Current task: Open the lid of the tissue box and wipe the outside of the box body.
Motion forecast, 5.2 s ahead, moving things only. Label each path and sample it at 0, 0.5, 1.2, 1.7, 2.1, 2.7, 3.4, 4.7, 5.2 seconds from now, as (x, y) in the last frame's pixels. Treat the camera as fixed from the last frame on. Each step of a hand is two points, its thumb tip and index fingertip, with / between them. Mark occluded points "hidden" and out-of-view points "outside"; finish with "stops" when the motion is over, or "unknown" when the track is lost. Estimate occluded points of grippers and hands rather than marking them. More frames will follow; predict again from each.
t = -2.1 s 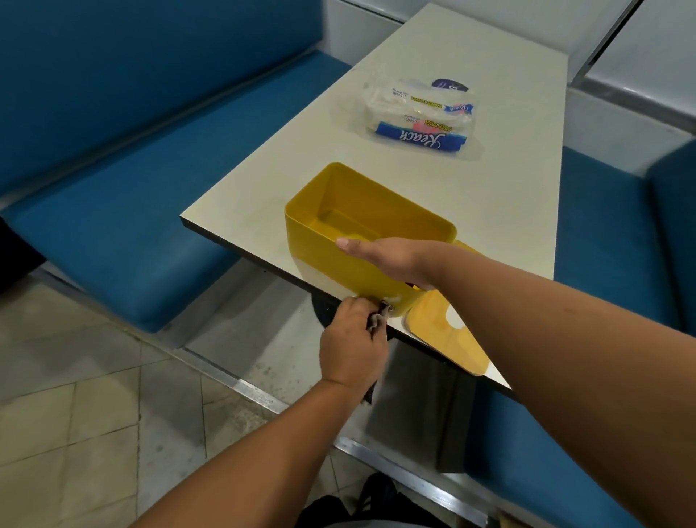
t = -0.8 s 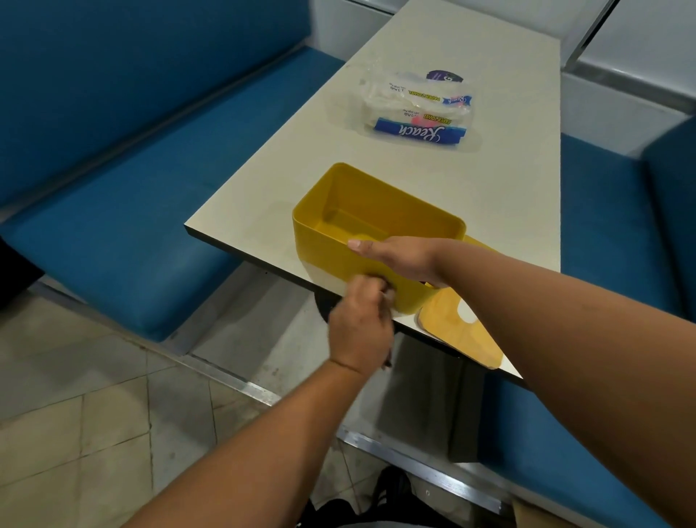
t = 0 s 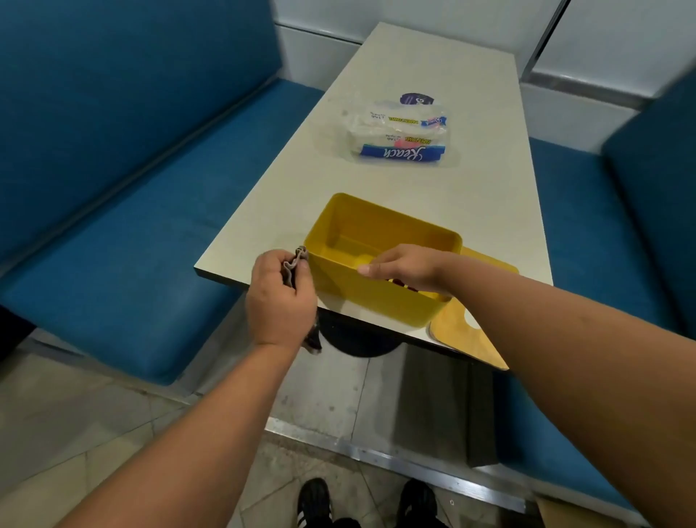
yellow tissue box body: (378, 253) (384, 261) (392, 247) (385, 252) (391, 241) (398, 237) (392, 241) stops
crumpled grey-brown wiping cloth: (298, 281) (292, 275) (331, 342) (315, 325) (335, 324) (350, 295) (321, 298) (333, 302) (366, 345)
left hand: (302, 261)/(295, 262) (315, 216)/(312, 221) (368, 270)/(355, 282) (321, 299)/(312, 291) (327, 298)/(321, 288) (342, 273)/(331, 269) (313, 270)/(304, 264) (316, 269)/(321, 276) (349, 308)/(354, 315)
right hand: (355, 266)/(361, 272) (458, 264)/(469, 279) (439, 194)/(425, 186) (401, 186)/(402, 188) (344, 263)/(344, 266) (349, 262)/(345, 266) (349, 261)/(347, 263) stops

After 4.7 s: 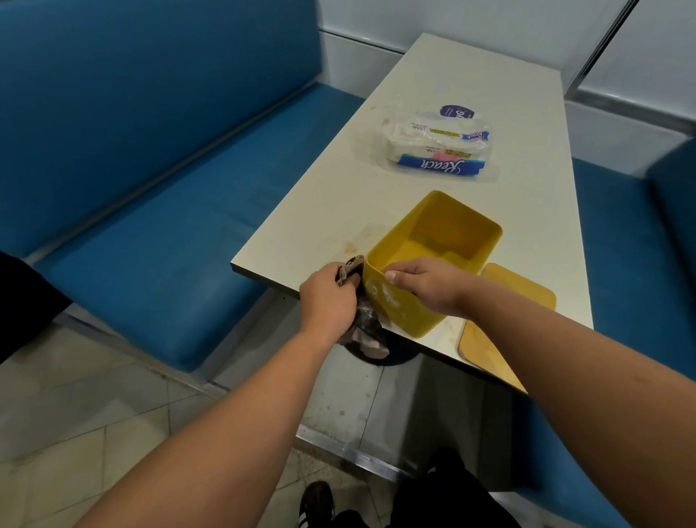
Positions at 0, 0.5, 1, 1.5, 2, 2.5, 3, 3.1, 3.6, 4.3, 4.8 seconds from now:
crumpled grey-brown wiping cloth: (364, 310) (394, 357) (402, 367) (426, 367) (415, 360) (415, 360) (407, 341) (407, 347) (376, 317) (373, 326) (374, 331)
left hand: (350, 276)/(354, 283) (379, 317)/(384, 325) (393, 322)/(397, 328) (419, 324)/(416, 321) (408, 318)/(408, 315) (412, 317)/(413, 317) (398, 300)/(399, 297) (401, 305)/(402, 300) (359, 273)/(359, 274) (358, 282)/(359, 286) (357, 285)/(358, 289)

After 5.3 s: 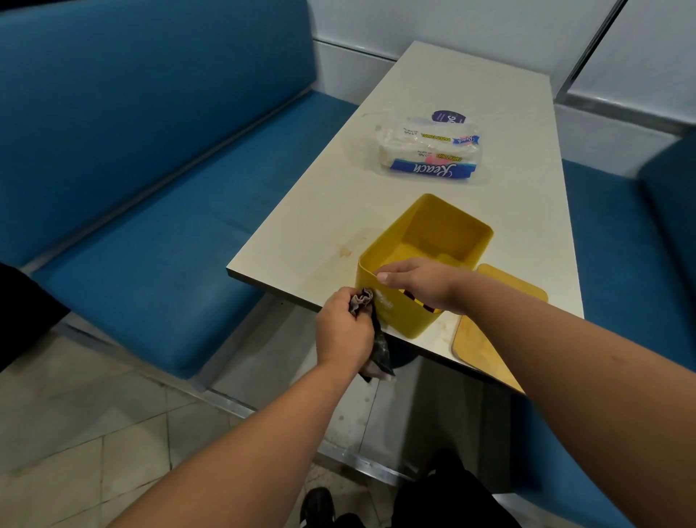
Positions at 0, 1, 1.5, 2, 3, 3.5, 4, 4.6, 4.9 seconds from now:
yellow tissue box body: (423, 256) (423, 255) (423, 256) (424, 254) (427, 248) (423, 254) (421, 254) (422, 279) (422, 279)
crumpled grey-brown wiping cloth: (375, 335) (393, 331) (369, 329) (395, 331) (399, 316) (403, 347) (415, 341) (351, 265) (371, 207)
left hand: (365, 301)/(367, 296) (378, 307)/(382, 297) (346, 292)/(348, 289) (378, 297)/(368, 288) (373, 281)/(363, 275) (392, 325)/(385, 311) (404, 343)/(412, 345) (334, 226)/(336, 219) (348, 166)/(356, 165)
right hand: (376, 274)/(372, 271) (377, 274)/(373, 269) (377, 274)/(374, 269) (375, 274)/(372, 271) (377, 273)/(372, 273) (375, 272)/(372, 270) (377, 273)/(373, 270) (359, 217)/(359, 223) (371, 192)/(374, 183)

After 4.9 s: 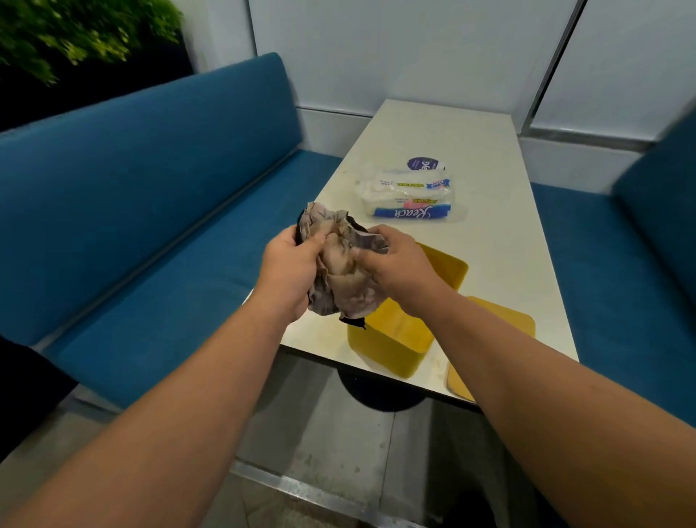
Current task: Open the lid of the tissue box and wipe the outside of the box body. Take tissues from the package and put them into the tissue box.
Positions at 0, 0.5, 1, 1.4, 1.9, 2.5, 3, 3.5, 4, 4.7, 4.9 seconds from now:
yellow tissue box body: (405, 316) (405, 316) (405, 316) (405, 316) (405, 316) (401, 309) (398, 304) (399, 302) (396, 308) stops
crumpled grey-brown wiping cloth: (344, 267) (451, 220) (511, 244) (500, 265) (505, 260) stops
left hand: (325, 229)/(332, 228) (428, 214)/(430, 204) (478, 229)/(480, 225) (468, 247)/(478, 251) (463, 218)/(446, 207) (367, 291)/(323, 286) (346, 310)/(349, 308) (343, 250)/(348, 248) (344, 247)/(350, 246) (366, 219)/(359, 225) (360, 195)/(356, 204)
right hand: (347, 249)/(350, 241) (471, 204)/(466, 199) (535, 235)/(529, 237) (521, 262)/(517, 259) (474, 227)/(469, 228) (438, 242)/(434, 242) (445, 243)/(437, 244) (464, 258)/(457, 253) (464, 269)/(457, 263) (447, 223)/(448, 222) (436, 193)/(437, 196)

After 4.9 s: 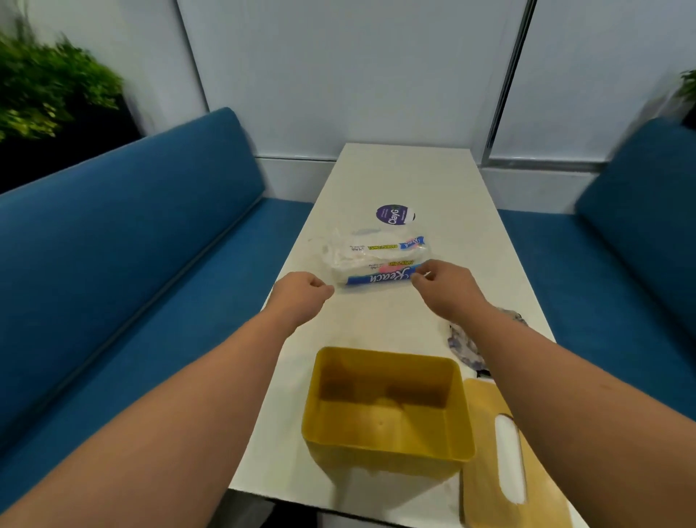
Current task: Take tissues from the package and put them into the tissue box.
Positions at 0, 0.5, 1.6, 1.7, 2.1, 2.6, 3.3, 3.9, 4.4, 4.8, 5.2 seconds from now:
clear plastic Reach tissue wrapper: (377, 258) (371, 259) (379, 261) (379, 261) (383, 256) (386, 257) (385, 268) (387, 269) (403, 268) (409, 268) (409, 253)
stack of white tissues: hidden hidden (361, 256) (361, 256) (368, 252) (373, 252) (350, 258) (350, 262) (333, 267) (317, 270) (316, 271)
left hand: (328, 283)/(325, 291) (316, 249)/(316, 259) (351, 239)/(341, 255) (356, 238)/(346, 252) (366, 232)/(363, 244) (369, 236)/(373, 244) (337, 246)/(342, 252) (339, 251)/(338, 254) (316, 254)/(317, 263) (296, 259)/(299, 266) (297, 260)/(299, 266)
right hand: (415, 271)/(415, 270) (417, 231)/(437, 231) (431, 236)/(425, 242) (431, 236)/(425, 242) (431, 236)/(424, 242) (431, 235)/(423, 243) (407, 244)/(411, 256) (416, 246)/(414, 249) (435, 249)/(431, 253) (442, 251)/(442, 255) (370, 272)/(370, 272)

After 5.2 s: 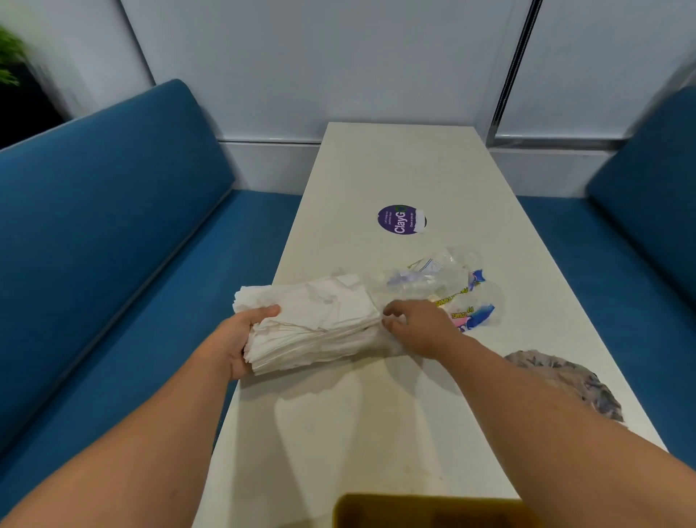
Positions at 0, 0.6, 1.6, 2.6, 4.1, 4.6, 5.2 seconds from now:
clear plastic Reach tissue wrapper: (440, 292) (449, 300) (554, 413) stops
stack of white tissues: (312, 323) (302, 269) (405, 393) outside outside outside outside
left hand: (284, 313)/(287, 316) (263, 249)/(274, 250) (368, 368)/(357, 357) outside outside/(370, 504) outside/(369, 513) outside
right hand: (385, 318)/(383, 314) (404, 314)/(395, 324) (453, 372)/(444, 339) outside/(543, 477) outside/(523, 500) outside/(473, 526) outside

